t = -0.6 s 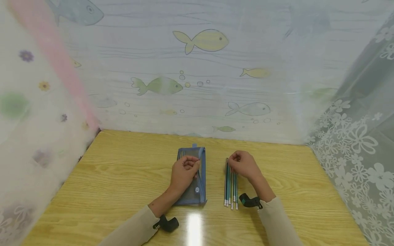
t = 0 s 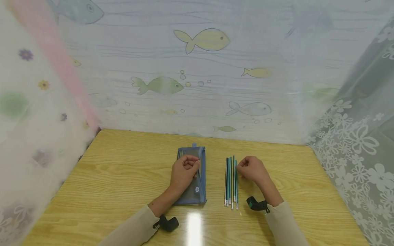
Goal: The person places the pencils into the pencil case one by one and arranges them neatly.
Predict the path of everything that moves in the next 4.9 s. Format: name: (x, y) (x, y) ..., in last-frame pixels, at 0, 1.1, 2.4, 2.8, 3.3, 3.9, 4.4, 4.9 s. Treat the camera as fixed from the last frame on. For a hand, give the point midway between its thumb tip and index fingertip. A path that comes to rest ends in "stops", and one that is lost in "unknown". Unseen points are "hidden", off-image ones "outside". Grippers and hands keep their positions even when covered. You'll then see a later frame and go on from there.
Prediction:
blue mesh pencil case: (191, 176) (192, 176) (191, 175) (189, 172) (189, 172) (196, 190) stops
teal striped pencil: (236, 184) (242, 188) (241, 184) (230, 181) (223, 179) (225, 192) (218, 189) (211, 185)
left hand: (198, 161) (198, 162) (197, 161) (195, 159) (195, 159) (201, 174) stops
right hand: (236, 168) (242, 180) (237, 176) (228, 171) (221, 170) (219, 183) (213, 180) (207, 175)

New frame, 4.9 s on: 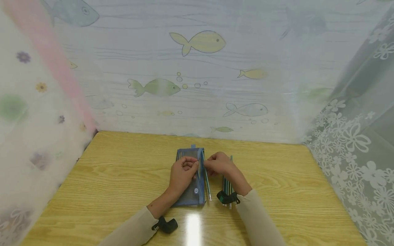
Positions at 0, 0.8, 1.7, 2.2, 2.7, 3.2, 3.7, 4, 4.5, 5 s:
right hand: (203, 166) (199, 163) (199, 162) (205, 160) (216, 163) (224, 166) (229, 171) (231, 173) (231, 174) (236, 177)

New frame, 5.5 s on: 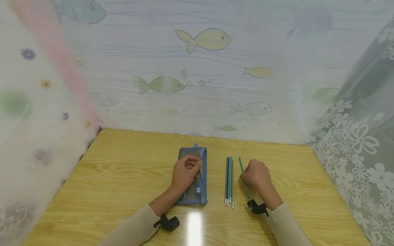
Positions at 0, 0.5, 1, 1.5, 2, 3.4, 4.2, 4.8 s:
green striped pencil: (246, 180) (246, 182) (243, 179) (235, 178) (227, 179) (204, 174) (201, 175) hidden
right hand: (246, 177) (245, 178) (241, 176) (232, 174) (225, 174) (202, 166) stops

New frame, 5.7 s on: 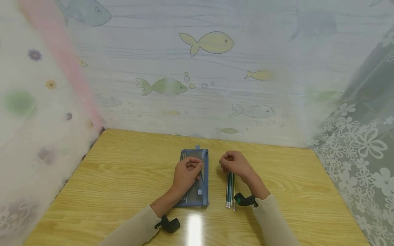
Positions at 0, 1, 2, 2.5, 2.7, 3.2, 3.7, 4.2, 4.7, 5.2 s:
yellow pencil: (234, 186) (234, 186) (245, 189) (252, 190) (252, 190) (246, 191) (236, 191) (224, 186) (214, 181) (212, 181)
right hand: (219, 161) (235, 172) (245, 180) (249, 177) (248, 177) (242, 180) (228, 178) (220, 174) (209, 168) (206, 167)

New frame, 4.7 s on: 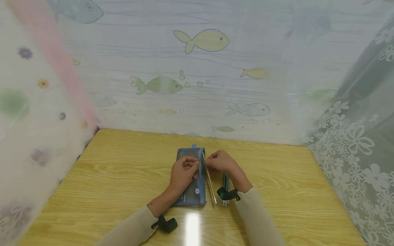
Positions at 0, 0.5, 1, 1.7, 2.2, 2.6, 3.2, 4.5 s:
right hand: (204, 165) (202, 164) (202, 163) (202, 164) (202, 162) (200, 162) (202, 161) (224, 163)

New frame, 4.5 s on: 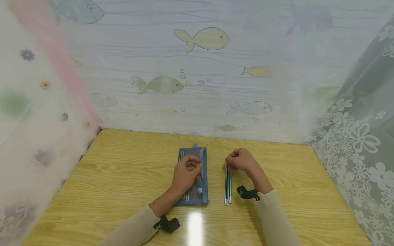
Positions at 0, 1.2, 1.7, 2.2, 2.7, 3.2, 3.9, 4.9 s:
teal striped pencil: (230, 180) (232, 180) (241, 179) (242, 178) (238, 176) (231, 175) (217, 176) (209, 175)
right hand: (225, 161) (232, 170) (237, 167) (238, 166) (234, 165) (226, 163) (213, 163) (207, 162)

